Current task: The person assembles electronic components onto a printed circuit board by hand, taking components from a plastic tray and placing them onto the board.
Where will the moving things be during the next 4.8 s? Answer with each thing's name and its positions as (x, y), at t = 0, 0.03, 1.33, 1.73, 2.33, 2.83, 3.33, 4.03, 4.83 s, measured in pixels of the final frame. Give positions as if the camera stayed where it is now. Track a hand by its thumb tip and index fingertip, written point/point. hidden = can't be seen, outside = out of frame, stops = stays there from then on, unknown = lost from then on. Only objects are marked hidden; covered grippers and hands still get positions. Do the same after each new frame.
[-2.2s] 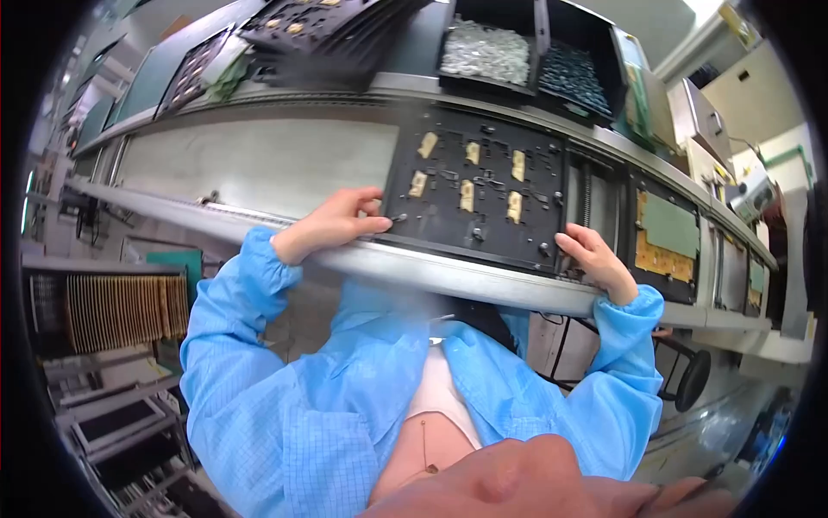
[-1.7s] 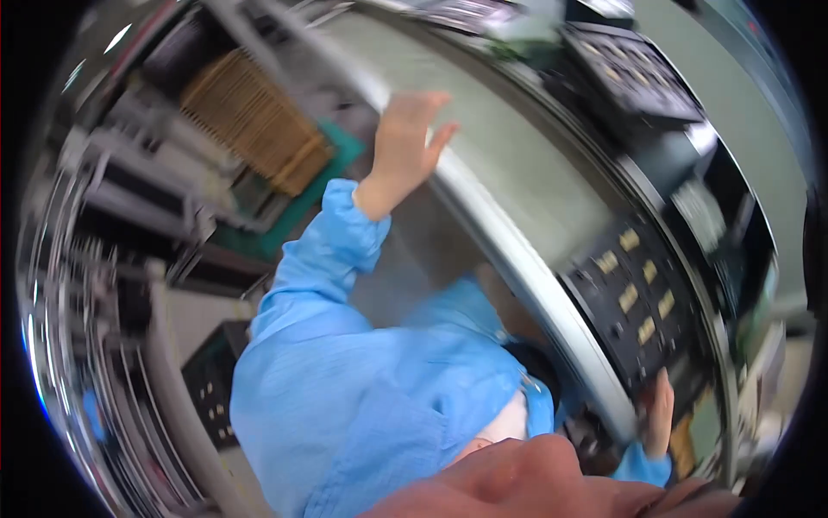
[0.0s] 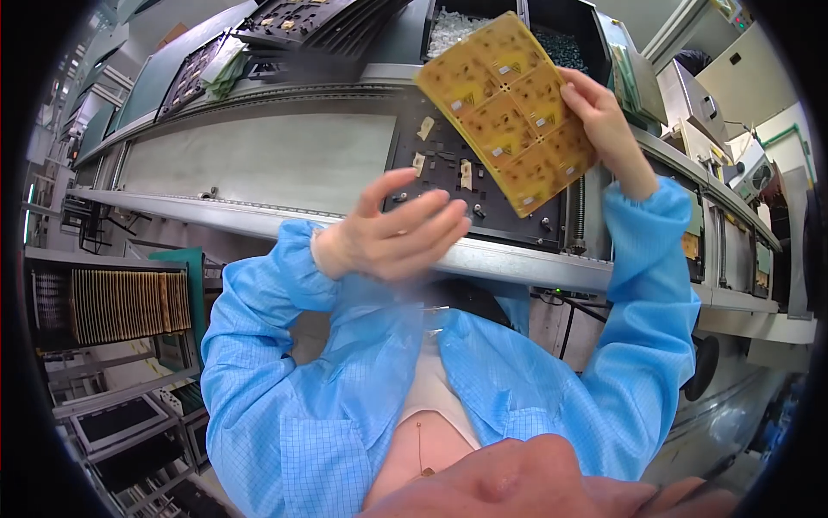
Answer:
yellow circuit board panel: (508, 113) (507, 113) (479, 160) (487, 158) stops
left hand: (440, 229)/(457, 221) (432, 224)/(448, 216) (413, 163)/(414, 143) (402, 202)/(403, 182) (399, 194)/(404, 188) (492, 230)/(475, 201) (505, 209)/(482, 208) (423, 103)/(426, 101) (432, 108)/(430, 108)
right hand: (560, 89)/(547, 74) (554, 85)/(540, 71) (503, 139)/(493, 119) (557, 221)/(560, 198) (574, 226)/(568, 216) (575, 169)/(571, 157) (564, 131)/(572, 132) (508, 115)/(509, 105) (497, 118)/(500, 117)

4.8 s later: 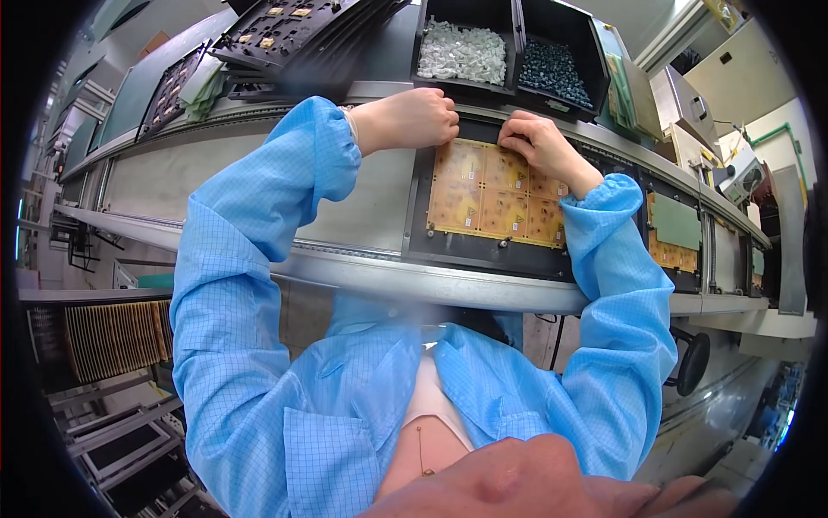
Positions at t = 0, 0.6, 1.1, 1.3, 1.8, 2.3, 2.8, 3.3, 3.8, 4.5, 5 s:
black carrier pallet: (494, 197) (497, 198) (439, 189) stops
yellow circuit board panel: (501, 193) (501, 193) (440, 183) stops
small dark capacitor: hidden hidden hidden hidden hidden (541, 150) (538, 156) (543, 159) (535, 161) (512, 154) (509, 156)
left hand: (437, 131)/(435, 131) (474, 61)/(475, 58) (482, 54)/(478, 50) (478, 59)/(479, 56) (481, 137)/(492, 133) (490, 148)/(493, 140) (484, 142)/(493, 132) (481, 81)/(478, 75) (476, 77)/(474, 73) (454, 97)/(455, 89) (441, 91)/(442, 85)
right hand: (504, 141)/(506, 140) (576, 176)/(582, 170) (544, 115)/(542, 113) (544, 80)/(545, 77) (542, 81)/(541, 76) (546, 155)/(540, 147) (542, 160)/(535, 152) (544, 159)/(536, 163) (541, 162)/(529, 155) (524, 158)/(522, 152) (523, 163)/(520, 156)

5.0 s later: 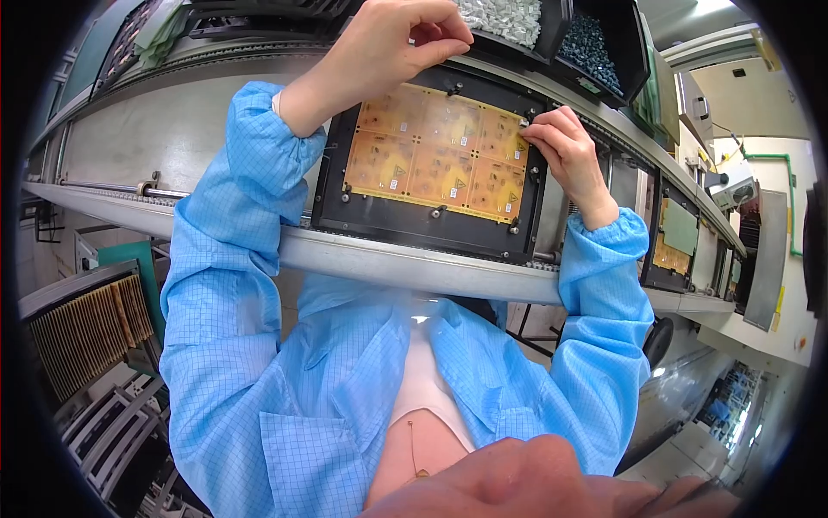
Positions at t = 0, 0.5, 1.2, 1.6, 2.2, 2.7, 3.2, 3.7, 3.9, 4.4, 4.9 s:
small white connector: (470, 45) (495, 127) (532, 183) (545, 186) (558, 195) (562, 188) (534, 181) stops
small dark capacitor: (521, 132) (538, 142) stops
small dark capacitor: hidden hidden (566, 138) (550, 181) (553, 189) (554, 185) (569, 178) (568, 176) (567, 176) (570, 180) (552, 187)
left hand: (460, 47)/(462, 40) (476, 124)/(486, 117) (511, 169)/(510, 163) (520, 175)/(515, 163) (534, 176)/(525, 172) (530, 175)/(530, 163) (508, 167)/(503, 155) (501, 163)/(500, 159) (503, 163)/(503, 156) (500, 69)/(495, 63) (467, 7)/(458, 6)
right hand: (530, 139)/(530, 130) (575, 58)/(575, 52) (560, 134)/(560, 123) (537, 178)/(533, 166) (534, 184)/(522, 172) (535, 176)/(524, 169) (553, 169)/(543, 157) unknown

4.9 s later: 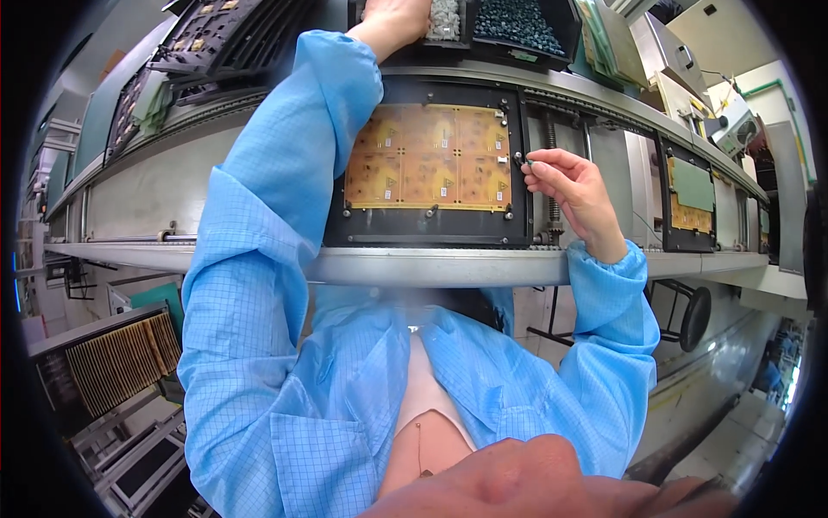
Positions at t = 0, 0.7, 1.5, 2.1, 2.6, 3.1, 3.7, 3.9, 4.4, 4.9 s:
small white connector: hidden hidden hidden (447, 64) (417, 115) (439, 112) (460, 111) (458, 112) (458, 112) hidden
small dark capacitor: (528, 162) (507, 167) (501, 163) (512, 168) stops
small dark capacitor: hidden hidden hidden hidden hidden hidden (504, 34) (510, 73) (518, 98) (518, 105)
left hand: (421, 16)/(414, 18) (434, 17)/(433, 20) (440, 3)/outside (449, 68)/(456, 69) (422, 122)/(436, 113) (431, 116)/(439, 111) (446, 109)/(453, 103) (445, 110)/(449, 105) (446, 109)/(451, 104) (447, 141)/(462, 122)
right hand: (538, 166)/(528, 155) (530, 169)/(526, 164) (525, 171)/(519, 160) outside outside (488, 17)/(484, 12) (516, 38)/(511, 29) (524, 79)/(517, 69) (526, 103)/(521, 94) (525, 112)/(515, 103)

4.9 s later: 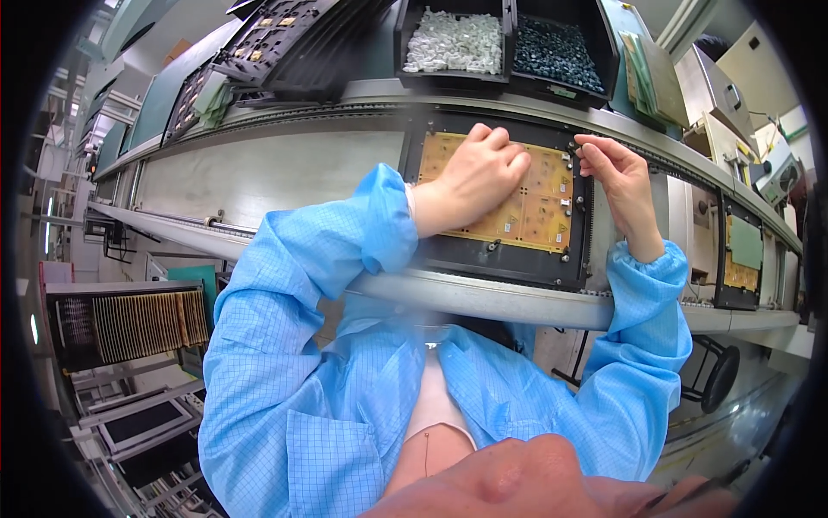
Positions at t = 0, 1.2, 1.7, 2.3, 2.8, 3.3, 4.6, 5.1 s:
small white connector: hidden (478, 67) (453, 76) (460, 96) (462, 104) (463, 127) (487, 157) (535, 191)
small dark capacitor: (578, 142) (534, 153) (533, 153) (534, 152) (535, 152) (542, 155) (548, 162) (548, 162)
left hand: (506, 173)/(522, 155) (482, 73)/(473, 66) (471, 79)/(469, 72) (471, 100)/(469, 95) (472, 111)/(469, 104) (471, 131)/(470, 122) (488, 161)/(492, 151) (528, 190)/(530, 185)
right hand: (585, 151)/(576, 140) (552, 156)/(552, 148) (554, 155)/(552, 146) (556, 156)/(554, 148) (554, 157)/(553, 149) (563, 156)/(560, 147) (562, 69)/(558, 60) (563, 107)/(558, 93)

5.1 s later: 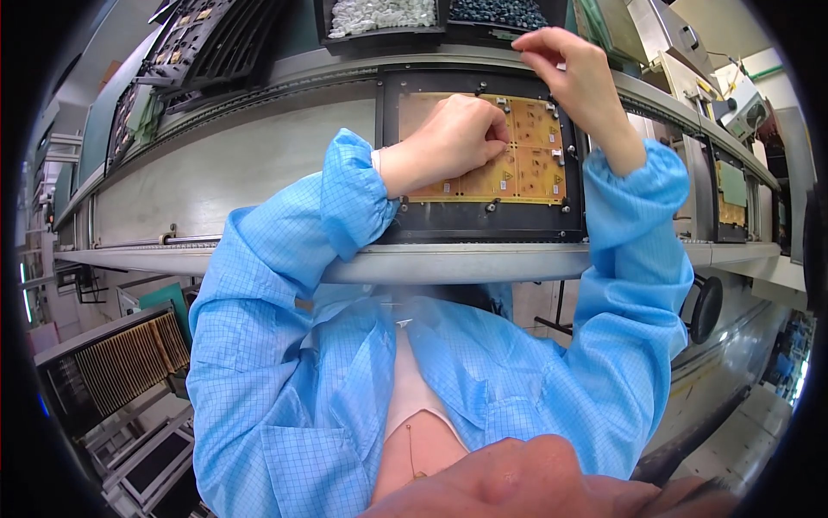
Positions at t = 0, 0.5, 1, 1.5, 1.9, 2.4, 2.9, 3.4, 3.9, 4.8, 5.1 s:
small white connector: (507, 144) (516, 148) (525, 152) stops
small white connector: hidden hidden hidden hidden hidden (422, 68) (443, 144) (476, 105) (485, 101) (478, 99) (478, 99)
small dark capacitor: (515, 48) (538, 106) (554, 135) (546, 167) (535, 163) stops
small dark capacitor: hidden hidden hidden hidden hidden hidden hidden hidden outside (520, 112) (522, 120)
left hand: (498, 144)/(500, 138) (504, 145)/(502, 140) (460, 45)/(454, 42) (430, 31)/(415, 27) (420, 34)/(412, 26) (425, 71)/(419, 63) (438, 148)/(438, 136) (471, 110)/(472, 102) (474, 96)/(471, 95) (404, 18)/(401, 12) (412, 18)/(402, 13)
right hand: (528, 54)/(520, 40) (550, 111)/(543, 100) (559, 138)/(556, 133) (552, 170)/(547, 161) (547, 167)/(544, 159) (546, 163)/(543, 156) (552, 81)/(547, 69) (508, 13)/(509, 7) (511, 4)/(514, 5) (531, 115)/(520, 110) (535, 121)/(521, 110)

